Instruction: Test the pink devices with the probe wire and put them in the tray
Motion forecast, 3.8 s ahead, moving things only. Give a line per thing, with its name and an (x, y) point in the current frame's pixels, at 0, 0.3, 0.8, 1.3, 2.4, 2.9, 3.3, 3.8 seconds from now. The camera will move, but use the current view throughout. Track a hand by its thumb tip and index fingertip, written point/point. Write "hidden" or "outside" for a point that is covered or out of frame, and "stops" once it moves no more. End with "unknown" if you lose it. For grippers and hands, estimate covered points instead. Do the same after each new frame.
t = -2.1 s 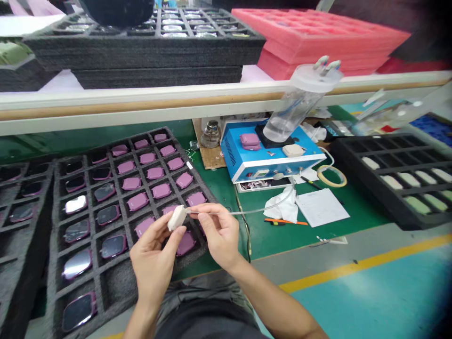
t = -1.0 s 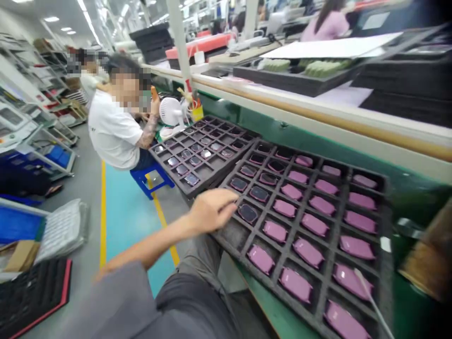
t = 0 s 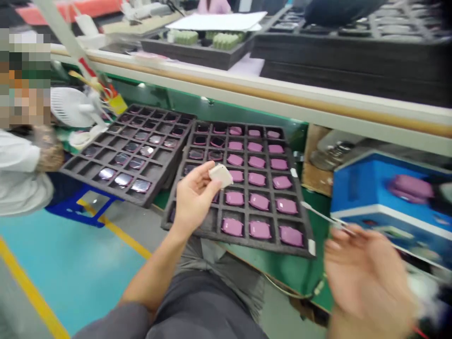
clear probe wire: (339, 223) (377, 238) (371, 236) (369, 235) (385, 237) (382, 236) (383, 236) (387, 237)
white watch device: (221, 175) (269, 194) (277, 195) stops
left hand: (223, 181)/(215, 164) (275, 199)/(258, 190) (283, 203)/(274, 189) (283, 204)/(273, 189) (281, 204)/(271, 187) stops
right hand: (373, 238)/(372, 239) (312, 209)/(308, 208) (307, 208)/(302, 205) (307, 208)/(300, 206) (307, 203)/(303, 200) stops

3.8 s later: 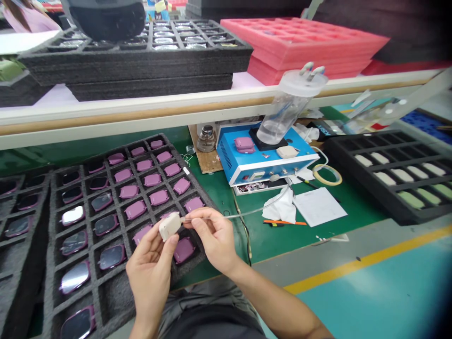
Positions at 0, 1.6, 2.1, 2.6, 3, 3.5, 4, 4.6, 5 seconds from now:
clear probe wire: (244, 213) hidden hidden (240, 221) (232, 213) (241, 216) stops
white watch device: hidden hidden hidden hidden (142, 243) (174, 229) stops
left hand: (175, 233)/(163, 220) (81, 292)/(87, 269) outside outside (132, 256)/(129, 233) (181, 239)/(171, 223) (183, 238)/(172, 221) stops

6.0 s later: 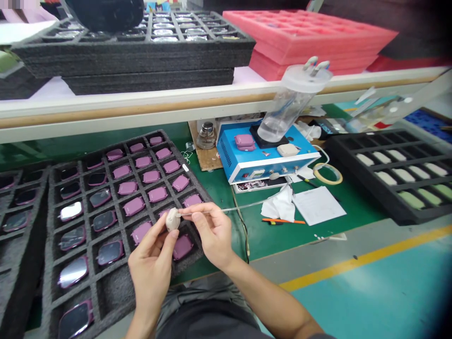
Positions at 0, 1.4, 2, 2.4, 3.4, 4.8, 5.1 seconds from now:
clear probe wire: (243, 206) (240, 204) (240, 204) (240, 204) (230, 225) (234, 220) (238, 202)
white watch device: (172, 219) (328, 222) (344, 171) (352, 149) stops
pink watch device: (109, 252) (109, 252) (109, 252) (109, 252) (130, 249) (160, 243) (162, 240)
right hand: (194, 213)/(190, 212) (342, 207)/(326, 192) (373, 119)/(371, 123) (310, 198)/(289, 209) (245, 223)/(247, 231) (234, 230)/(232, 219) (249, 209)/(247, 199)

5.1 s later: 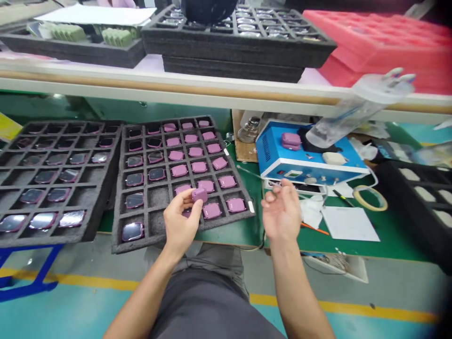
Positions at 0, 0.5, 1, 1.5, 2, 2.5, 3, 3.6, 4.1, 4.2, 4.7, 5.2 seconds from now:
clear probe wire: (272, 184) (271, 198) (275, 200) (274, 199) (274, 198) (274, 197) (278, 195) (278, 195) (279, 196) (279, 196) (281, 195) (271, 203)
pink watch device: (199, 196) (206, 189) (220, 188) (220, 188) (220, 189) (219, 188) (218, 187) (218, 186) (217, 187) (217, 187) (218, 186) (161, 217)
left hand: (200, 201)/(196, 192) (209, 196)/(205, 186) (221, 196)/(219, 185) (221, 197)/(219, 185) (221, 197)/(219, 185) (220, 197)/(219, 184) (219, 195)/(217, 184) (219, 195)/(218, 183) (219, 196)/(217, 185) (218, 196)/(217, 184) (220, 194)/(217, 183) (161, 217)/(171, 209)
right hand: (285, 187)/(282, 182) (230, 187)/(227, 187) (236, 189)/(234, 189) (234, 189)/(232, 189) (233, 189)/(231, 189) (233, 188)/(230, 187) (234, 185)/(230, 185) (233, 185)/(230, 184) (233, 186)/(230, 185) (233, 186)/(230, 185) (234, 184)/(230, 184) (244, 190)/(237, 191)

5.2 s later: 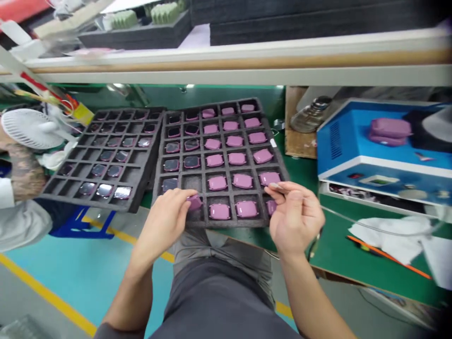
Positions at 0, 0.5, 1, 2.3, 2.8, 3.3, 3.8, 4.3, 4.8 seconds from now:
clear probe wire: (339, 213) (343, 216) (345, 213) (349, 206) (348, 205) (349, 204) (361, 201) stops
pink watch device: (191, 162) (191, 162) (191, 162) (260, 184) (259, 184) (259, 183) (255, 180) stops
left hand: (193, 202)/(204, 196) (191, 202)/(195, 194) (194, 180)/(199, 171) (262, 192)/(260, 178) (260, 192)/(259, 177) (260, 192)/(259, 177) (259, 187)/(254, 173) stops
right hand: (298, 190)/(285, 189) (291, 190)/(291, 190) (298, 190)/(290, 188) (291, 189)/(284, 185) (290, 189)/(284, 185) (290, 189)/(284, 185) (291, 184)/(281, 181) stops

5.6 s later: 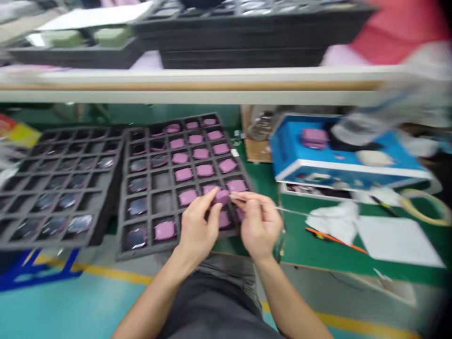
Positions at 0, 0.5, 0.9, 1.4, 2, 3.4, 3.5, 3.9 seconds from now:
clear probe wire: (295, 213) (284, 220) (279, 220) (289, 212) (286, 210) (288, 206) (289, 205) (297, 203)
pink watch device: (222, 196) (167, 207) (162, 202) stops
pink watch device: (160, 161) (160, 161) (158, 167) (220, 200) (214, 196) (216, 198) (215, 197) (214, 195)
left hand: (213, 206)/(215, 191) (156, 205)/(165, 196) (156, 167)/(159, 165) (221, 206)/(220, 196) (215, 201)/(209, 191) (222, 206)/(213, 193) (222, 205)/(212, 192) (220, 203)/(209, 190)

